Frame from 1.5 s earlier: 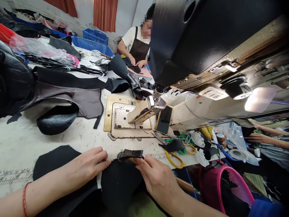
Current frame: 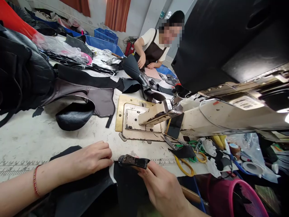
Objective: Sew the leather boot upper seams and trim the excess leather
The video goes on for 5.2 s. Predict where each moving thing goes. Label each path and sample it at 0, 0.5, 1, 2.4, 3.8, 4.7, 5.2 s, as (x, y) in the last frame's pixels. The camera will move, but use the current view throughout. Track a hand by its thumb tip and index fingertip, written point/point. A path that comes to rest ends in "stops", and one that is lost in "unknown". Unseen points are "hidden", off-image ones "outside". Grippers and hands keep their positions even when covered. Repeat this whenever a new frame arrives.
wooden-handled hammer: (140, 165) (135, 161) (133, 161) (128, 150) (107, 157) (103, 155) (92, 151)
black leather boot upper: (108, 187) (107, 188) (106, 189) (100, 188) (90, 186) (88, 183) (83, 183)
left hand: (108, 160)/(109, 167) (108, 158)/(109, 164) (105, 160)/(107, 166) (95, 157)/(95, 163) (79, 151)/(82, 158) (73, 149)/(76, 156) (71, 149)/(76, 155)
right hand: (143, 173)/(136, 162) (138, 170)/(132, 163) (137, 167)/(130, 160) (127, 163)/(121, 156) (112, 164)/(106, 157) (108, 163)/(103, 157) (100, 159)/(94, 148)

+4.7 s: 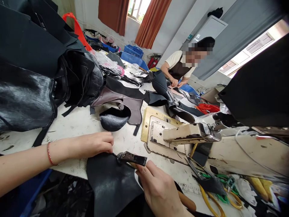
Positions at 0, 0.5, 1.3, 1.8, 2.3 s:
wooden-handled hammer: (136, 162) (130, 155) (127, 156) (125, 151) (124, 151)
black leather boot upper: (120, 185) (118, 183) (116, 180) (117, 181) (118, 183)
left hand: (109, 148)/(111, 155) (109, 148)/(111, 154) (104, 145)/(109, 151) (104, 147)/(106, 151) (109, 180)/(113, 170)
right hand: (142, 171)/(135, 164) (138, 165)/(131, 153) (134, 164)/(127, 150) (133, 161)/(126, 148) (128, 159)/(123, 147)

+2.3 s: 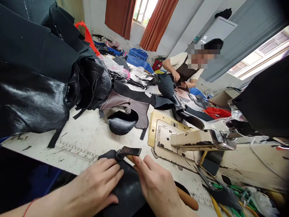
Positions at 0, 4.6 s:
black boot upper with gray-brown lining: (126, 107) (135, 117)
right hand: (137, 164)/(131, 151) (145, 135)/(136, 126)

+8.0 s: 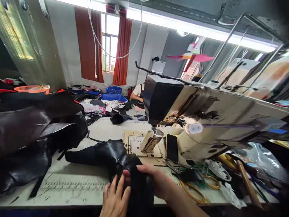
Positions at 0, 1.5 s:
black boot upper with gray-brown lining: (116, 162) (154, 148)
left hand: (119, 202)/(129, 189) (152, 134)/(153, 135)
right hand: (140, 166)/(130, 168) (176, 154)/(163, 141)

